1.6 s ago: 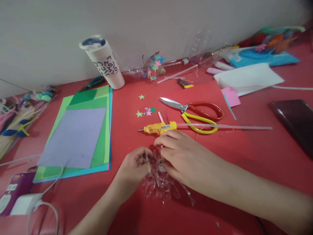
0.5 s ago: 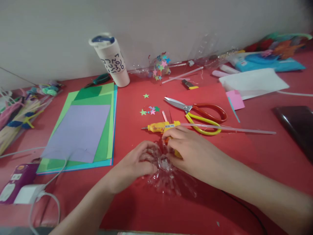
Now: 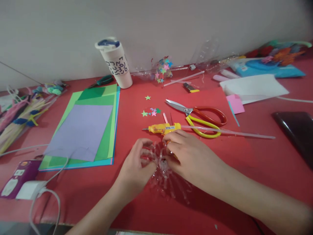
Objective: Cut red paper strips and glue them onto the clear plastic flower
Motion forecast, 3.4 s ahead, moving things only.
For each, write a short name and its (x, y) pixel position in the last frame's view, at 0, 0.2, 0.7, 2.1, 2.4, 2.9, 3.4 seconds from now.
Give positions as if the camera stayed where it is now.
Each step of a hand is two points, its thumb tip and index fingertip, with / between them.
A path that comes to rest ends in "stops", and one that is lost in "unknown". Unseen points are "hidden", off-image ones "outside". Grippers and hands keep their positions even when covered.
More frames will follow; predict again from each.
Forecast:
left hand: (155, 163)/(154, 149) (159, 162)/(156, 156) (152, 160)/(157, 154) (154, 160)/(161, 160) (153, 161)/(156, 163) (154, 159)/(157, 160) (156, 159)/(158, 160)
right hand: (168, 153)/(169, 158) (169, 153)/(170, 160) (170, 155)/(172, 161) (172, 156)/(173, 163) stops

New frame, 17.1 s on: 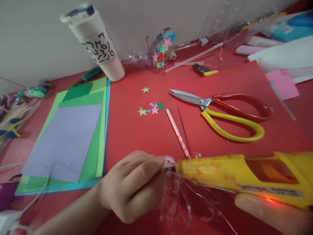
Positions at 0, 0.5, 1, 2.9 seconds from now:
clear plastic flower: (169, 172) (171, 167) hidden (169, 161)
yellow hot glue gun: hidden hidden (224, 111) (270, 135)
left hand: (164, 180)/(172, 184) (157, 167)/(163, 166) unknown

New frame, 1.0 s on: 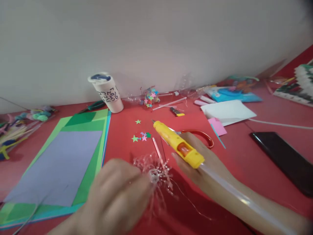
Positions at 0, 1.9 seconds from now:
yellow hot glue gun: (179, 145) (203, 158)
left hand: (144, 184)/(151, 182) (143, 173)/(145, 169)
right hand: (177, 151)/(173, 149) (194, 178)/(197, 186)

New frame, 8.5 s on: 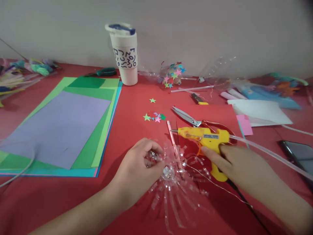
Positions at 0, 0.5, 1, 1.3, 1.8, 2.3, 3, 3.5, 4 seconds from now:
left hand: (162, 161)/(162, 158) (163, 162)/(164, 160) (163, 161)/(165, 159) (163, 162)/(165, 159) (162, 163)/(168, 160) (163, 162)/(169, 160) stops

